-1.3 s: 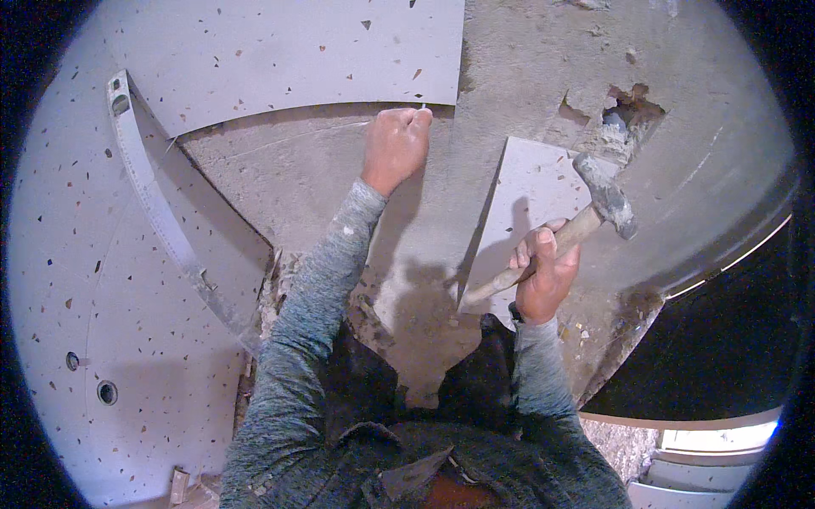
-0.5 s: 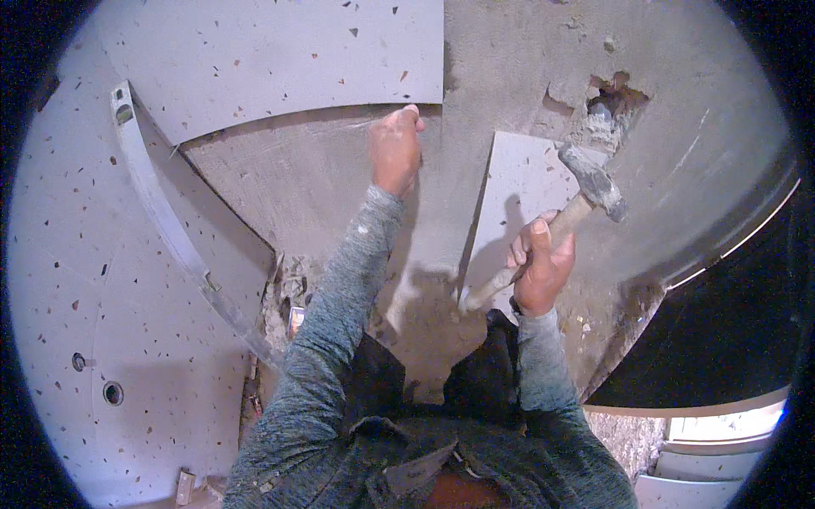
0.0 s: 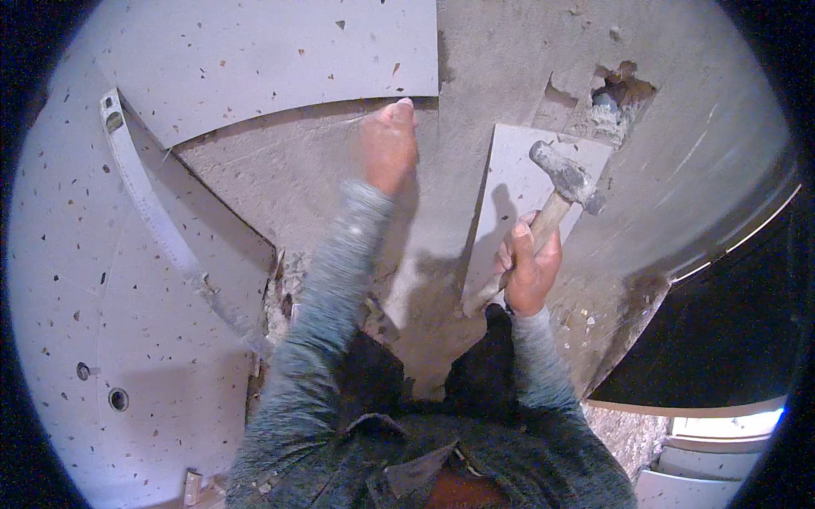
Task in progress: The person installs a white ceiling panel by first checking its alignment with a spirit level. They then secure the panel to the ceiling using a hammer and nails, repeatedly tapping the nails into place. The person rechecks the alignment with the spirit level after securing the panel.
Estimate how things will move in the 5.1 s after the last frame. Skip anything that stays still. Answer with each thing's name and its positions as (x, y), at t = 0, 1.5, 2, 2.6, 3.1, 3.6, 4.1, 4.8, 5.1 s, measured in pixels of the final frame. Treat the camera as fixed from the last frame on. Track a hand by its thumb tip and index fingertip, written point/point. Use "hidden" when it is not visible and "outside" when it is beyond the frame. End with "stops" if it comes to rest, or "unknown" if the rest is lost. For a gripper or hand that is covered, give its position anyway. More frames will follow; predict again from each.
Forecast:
small steel hammer with wooden handle: (548, 219) (479, 173) (489, 192) (495, 194) (495, 195) (488, 191) (497, 193) (497, 199) (493, 199)
left hand: (410, 102)/(408, 128) (377, 121)/(373, 141) (413, 107)/(404, 127) (408, 110)/(401, 127) (419, 103)/(408, 124) (417, 102)/(414, 119) (415, 99)/(411, 121) stops
right hand: (519, 223)/(523, 221) (458, 180)/(459, 190) (472, 201)/(468, 206) (480, 198)/(478, 197) (480, 197)/(476, 205) (477, 196)/(477, 209) (482, 196)/(483, 206) (481, 204)/(478, 207) (477, 203)/(476, 211)

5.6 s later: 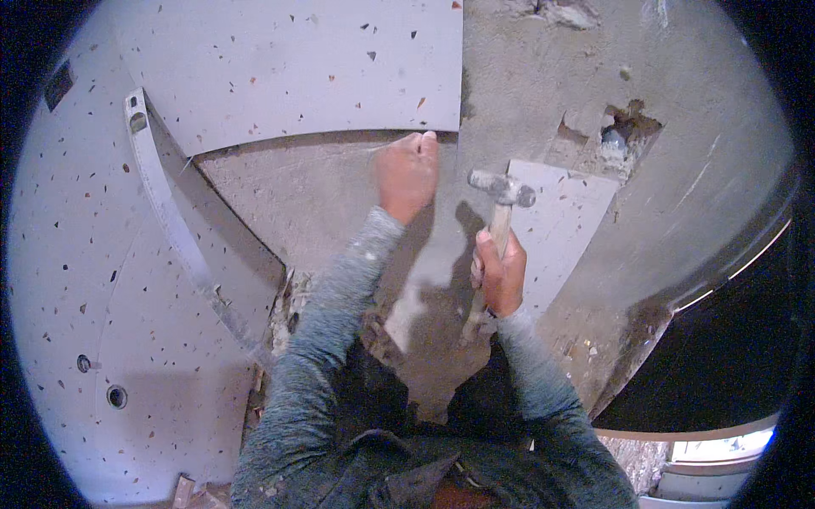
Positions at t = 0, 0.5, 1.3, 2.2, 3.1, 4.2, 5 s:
small steel hammer with wooden handle: (499, 229) (498, 229) (499, 232) (512, 232) (498, 228) (470, 205) (499, 225)
left hand: (432, 136)/(422, 153) (432, 135)/(422, 154) (428, 136)/(418, 159) (426, 137)/(418, 158) (431, 141)/(419, 161) (352, 156)/(358, 179) (427, 146)/(411, 160)
right hand: (482, 234)/(482, 243) (479, 239)/(477, 241) (483, 239)/(478, 237) (498, 236)/(492, 239) (480, 234)/(478, 223) (457, 205)/(453, 220) (485, 228)/(478, 242)

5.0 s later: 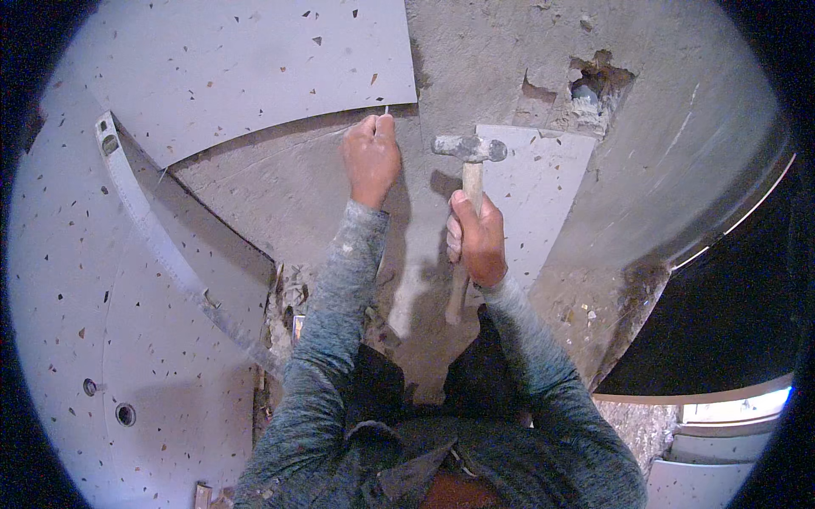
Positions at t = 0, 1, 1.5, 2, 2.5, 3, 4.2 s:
small steel hammer with wooden handle: (472, 193) (481, 197) (470, 200) (471, 199) (474, 195) (476, 163) (449, 214)
left hand: (390, 122)/(377, 138) (382, 117)/(372, 137) (393, 118)/(384, 131) (379, 117)/(372, 138) (381, 115)/(375, 136) (320, 146)/(321, 173) (391, 122)/(384, 137)
right hand: (458, 197)/(454, 213) (465, 199)/(461, 213) (450, 202)/(446, 213) (457, 201)/(454, 216) (457, 198)/(457, 210) (464, 163)/(456, 177) (440, 213)/(435, 228)

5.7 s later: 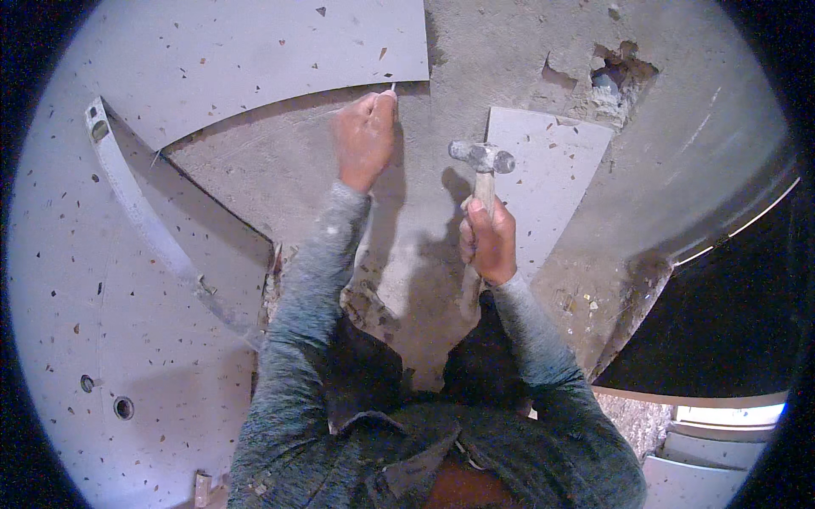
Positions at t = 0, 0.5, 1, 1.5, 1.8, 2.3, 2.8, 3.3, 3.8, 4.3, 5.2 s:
small steel hammer with wooden handle: (484, 201) (483, 199) (491, 198) (487, 193) (490, 190) (494, 195) (500, 201) (498, 202) (498, 205) (517, 201) (568, 385)
steel nail: (392, 88) (392, 83) (394, 85) (384, 85) (394, 89) (387, 100) (379, 113) (403, 88) (410, 93) (396, 103) (331, 154)
left hand: (388, 92)/(381, 116) (398, 92)/(394, 101) (401, 92)/(401, 111) (388, 90)/(382, 115) (392, 96)/(407, 120) (451, 148)/(444, 144) (378, 125)/(397, 129) (397, 94)/(417, 93) (404, 100)/(422, 95) (393, 112)/(407, 110) (320, 142)/(330, 132)
right hand: (477, 196)/(467, 205) (473, 198)/(464, 207) (484, 197)/(473, 205) (480, 191)/(471, 203) (483, 190)/(472, 203) (488, 194)/(475, 205) (489, 203)/(483, 217) (486, 204)/(479, 219) (488, 205)/(482, 219) (504, 204)/(501, 208) (530, 352)/(539, 349)

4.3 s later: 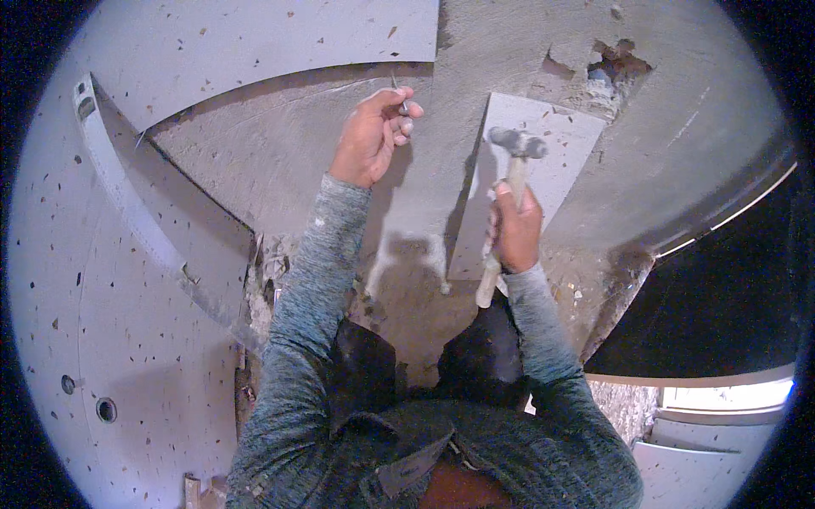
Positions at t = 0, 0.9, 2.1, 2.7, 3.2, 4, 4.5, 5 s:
small steel hammer with wooden handle: (513, 186) (557, 373) hidden hidden hidden hidden hidden hidden
grey rubber mallet with wooden handle: hidden hidden (555, 341) (600, 281) (524, 113) (496, 99) (521, 108) (505, 94)
steel nail: (396, 87) (328, 137) (279, 77) (262, 71) (249, 73) (247, 74) (258, 68) (256, 70)
left hand: (395, 94)/(408, 93) (316, 123)/(324, 115) (294, 82)/(300, 80) (274, 77)/(278, 72) (260, 78)/(271, 71) (259, 76)/(270, 73) (269, 74)/(282, 69) (265, 77)/(278, 72)
right hand: (501, 188)/(496, 192) (517, 341)/(525, 338) (532, 330)/(542, 329) (589, 279)/(599, 271) (508, 106)/(504, 117) (496, 102)/(491, 110) (508, 94)/(503, 107) (497, 85)/(499, 101)

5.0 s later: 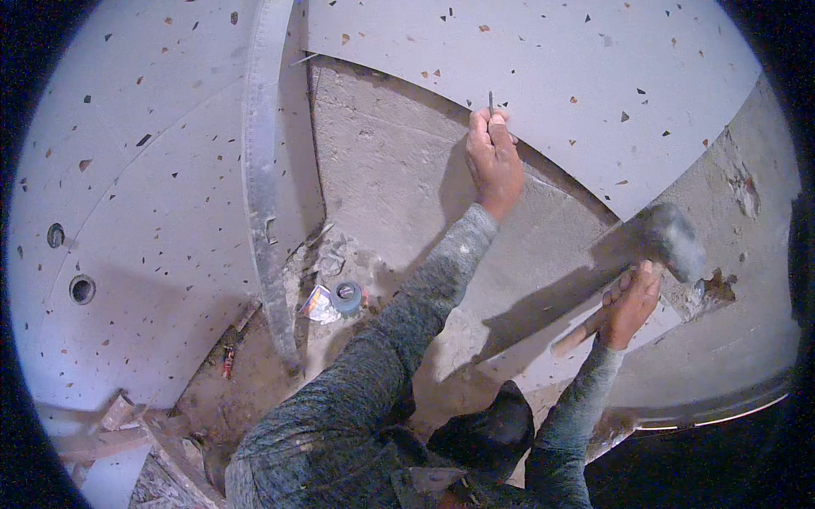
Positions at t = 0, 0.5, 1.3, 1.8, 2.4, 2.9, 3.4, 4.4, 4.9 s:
grey rubber mallet with wooden handle: (644, 274) (643, 274) (657, 282) (636, 267) (640, 273) (596, 423) hidden hidden hidden
steel nail: (490, 103) (501, 103) (512, 104) (482, 94) (476, 95) (461, 81) (506, 129) (564, 147) (598, 222)
left hand: (497, 118)/(505, 121) (505, 119)/(511, 121) (512, 121)/(518, 123) (492, 111)/(497, 110) (483, 109)/(494, 111) (482, 109)/(484, 101) (514, 145)/(512, 135) (568, 163)/(570, 159) (598, 226)/(602, 233)
right hand: (645, 263)/(637, 275) (649, 263)/(636, 263) (663, 271)/(650, 262) (647, 264)/(632, 259) (643, 269)/(625, 271) (588, 424)/(585, 425) (494, 386)/(499, 387) (500, 362)/(507, 364) (495, 426)/(501, 429)

